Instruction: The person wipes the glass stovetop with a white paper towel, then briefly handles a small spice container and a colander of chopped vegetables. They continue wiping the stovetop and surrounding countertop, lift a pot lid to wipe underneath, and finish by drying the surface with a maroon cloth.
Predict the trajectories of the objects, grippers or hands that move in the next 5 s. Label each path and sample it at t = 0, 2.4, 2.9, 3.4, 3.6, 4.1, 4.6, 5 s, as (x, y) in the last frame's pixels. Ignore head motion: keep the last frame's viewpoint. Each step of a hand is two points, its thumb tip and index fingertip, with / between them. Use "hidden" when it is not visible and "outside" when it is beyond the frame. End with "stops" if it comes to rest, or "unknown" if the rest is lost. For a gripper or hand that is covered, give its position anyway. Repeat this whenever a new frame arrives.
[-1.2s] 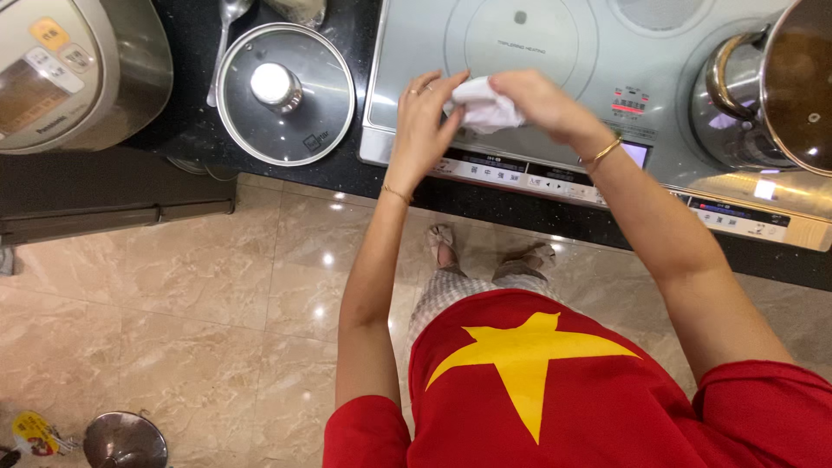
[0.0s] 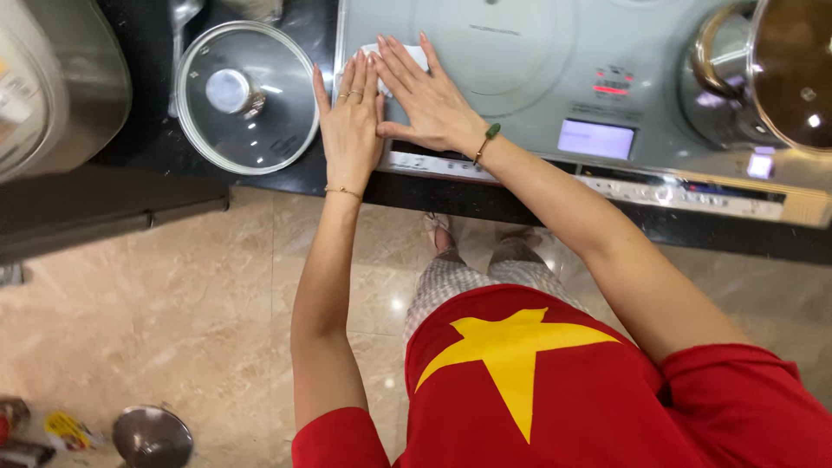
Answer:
white paper towel: (397, 62) (617, 184) stops
left hand: (383, 98)/(372, 62) outside outside outside outside outside outside outside

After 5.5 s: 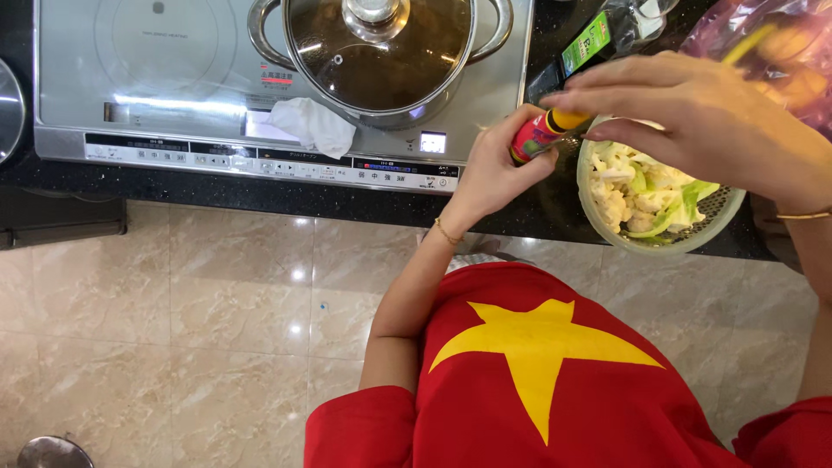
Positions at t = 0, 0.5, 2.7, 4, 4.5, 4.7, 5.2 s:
small red-labelled bottle with yellow cap: (546, 129) (545, 136) (500, 152) hidden hidden hidden hidden
left hand: (555, 157)/(550, 125) (544, 169)/(547, 144) (530, 166)/(516, 155) (709, 199)/(715, 182) (593, 251)/(595, 247) (615, 242)/(620, 245) (652, 270)/(652, 265)
right hand: (596, 139)/(574, 103) (569, 156)/(569, 106) (561, 16)/(563, 28) unknown

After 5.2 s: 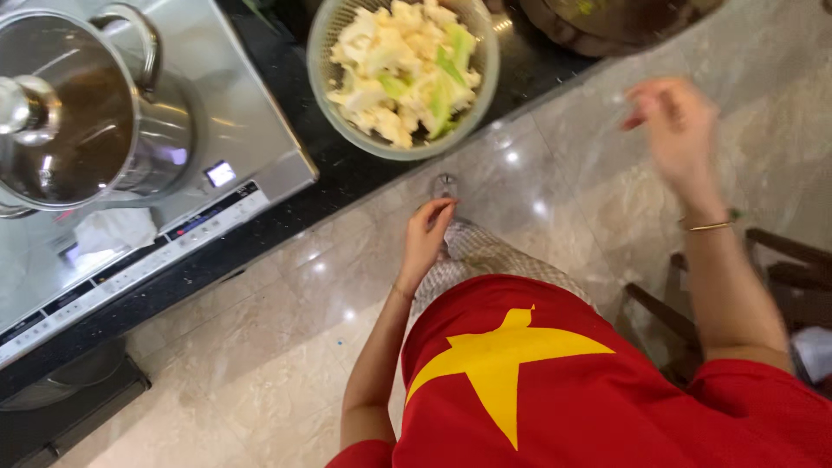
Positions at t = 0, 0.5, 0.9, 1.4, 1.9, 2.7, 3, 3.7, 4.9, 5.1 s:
dark sauce bottle with green cap: (273, 15) (273, 15) (273, 15) (273, 15) (273, 15) hidden hidden hidden hidden (684, 134)
grey pull-out drawer with wire rack: hidden hidden (716, 26) (716, 26) (696, 42) (670, 62) (666, 95) (644, 154) (629, 191) (629, 191)
left hand: (448, 206)/(453, 199) (489, 156)/(492, 158) (551, 113)/(552, 109) (608, 80)/(607, 81) (615, 81)/(615, 78) (636, 68)/(636, 75) (669, 134)/(667, 136) (639, 182)/(637, 171) (490, 19)/outside (646, 193)/(653, 108)
right hand: (646, 91)/(634, 93) (593, 130)/(577, 135) (623, 60)/(611, 60) (656, 36)/(651, 16) (651, 58)/(629, 54) (665, 51)/(655, 51) (701, 109)/(689, 108) (734, 179)/(726, 169) outside (814, 242)/outside

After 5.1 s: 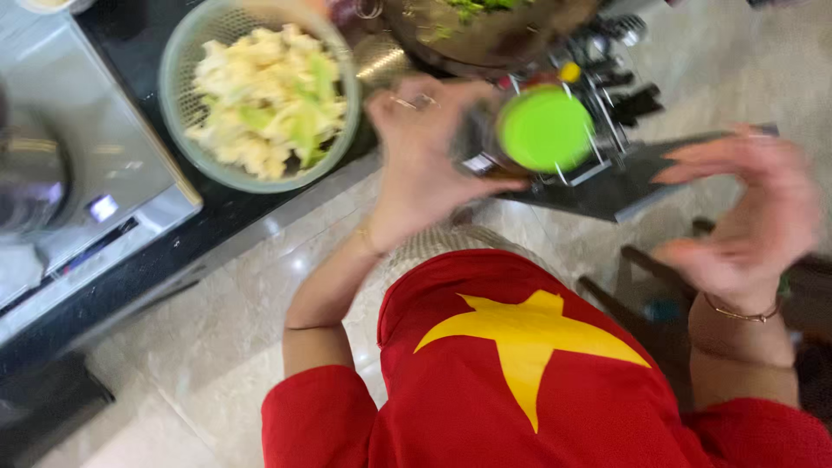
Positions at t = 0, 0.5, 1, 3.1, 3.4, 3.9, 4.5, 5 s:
dark sauce bottle with green cap: (517, 134) (632, 207) (606, 165) (564, 181) stops
white spice grinder with grey cap: hidden hidden hidden hidden outside (652, 146) (613, 128) (549, 136)
left hand: (520, 194)/(497, 102) (586, 241)/(596, 168) (458, 228)/(443, 208) (242, 197)/(238, 189) (311, 191)/(311, 181) (470, 214)/(474, 204) (498, 214)/(501, 206) (477, 208)/(475, 197)
right hand: (666, 246)/(719, 141) (644, 221)/(657, 200) (615, 181)/(611, 160) outside (431, 70)/(445, 44) (628, 177)/(649, 171) (574, 147)/(590, 136) (549, 145)/(565, 128)

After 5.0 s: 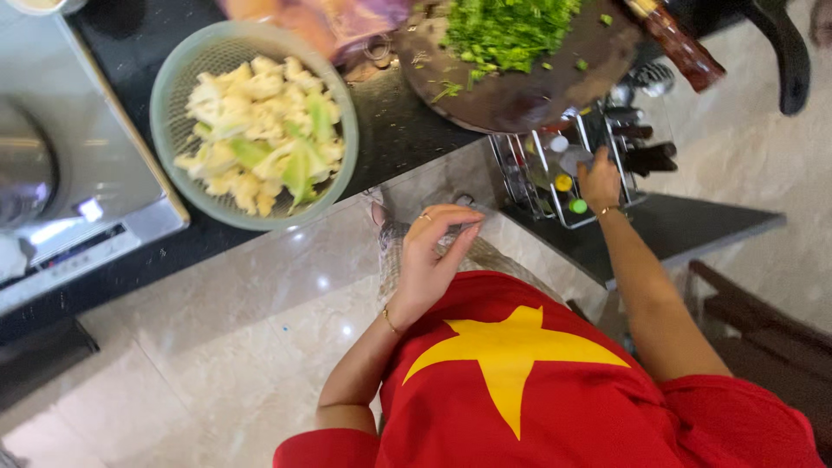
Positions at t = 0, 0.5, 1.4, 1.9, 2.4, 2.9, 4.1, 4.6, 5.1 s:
white paper towel: (10, 256) (10, 256) (10, 256) (10, 256) (10, 256) (10, 256) (30, 217) (78, 232) (39, 210)
white spice grinder with grey cap: (577, 161) (477, 162) hidden hidden hidden hidden hidden hidden hidden
grey pull-out drawer with wire rack: (582, 192) (582, 192) (552, 178) hidden hidden hidden hidden hidden hidden
pale green colander of cauliflower: (255, 125) (255, 125) (255, 125) (246, 99) (213, 108) (79, 163) (48, 242) stops
left hand: (474, 230)/(475, 218) (367, 205)/(364, 192) (162, 158)/(149, 143) (205, 150)/(173, 122) (188, 155)/(157, 127) (147, 197)/(85, 176) (74, 334)/(66, 327) (70, 316)/(57, 305) (52, 336)/(37, 328)
right hand: (574, 161)/(598, 146) (638, 210)/(673, 191) (623, 233)/(600, 191) (626, 136)/(592, 100) (395, 79)/(396, 46) (113, 214)/(63, 189) (57, 274)/(19, 220) (111, 285)/(72, 233) (52, 270)/(30, 210)

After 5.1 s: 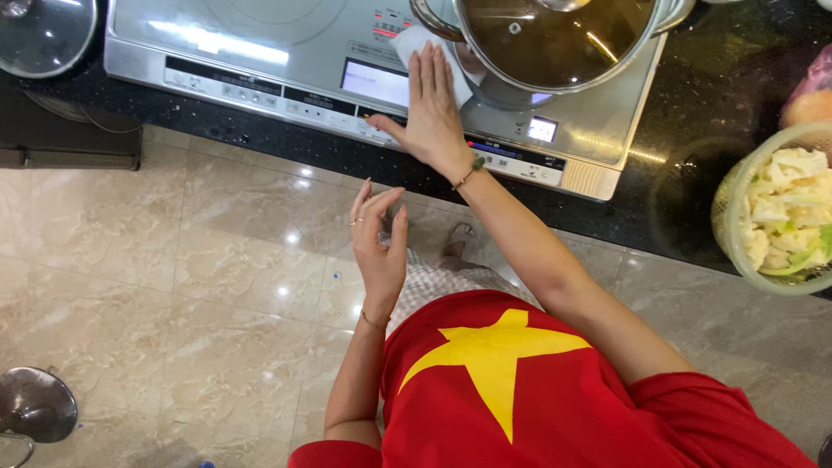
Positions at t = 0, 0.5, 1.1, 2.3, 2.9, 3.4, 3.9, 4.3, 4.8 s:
white paper towel: (433, 62) outside (417, 87) outside (506, 115) (629, 205) (581, 219) (503, 194) (368, 159)
left hand: (402, 213)/(399, 194) (306, 186)/(302, 171) (258, 152)/(256, 136) (234, 165)/(233, 150) (357, 160)/(359, 145) (476, 202)/(481, 189) (476, 205)/(481, 193) (418, 180)/(424, 167) (247, 153)/(246, 140)
right hand: (371, 122)/(420, 52) outside (360, 126)/(376, 66) outside (446, 148)/(487, 96) (598, 216)/(644, 192) (549, 234)/(594, 213) (463, 226)/(497, 186) (324, 213)/(329, 151)

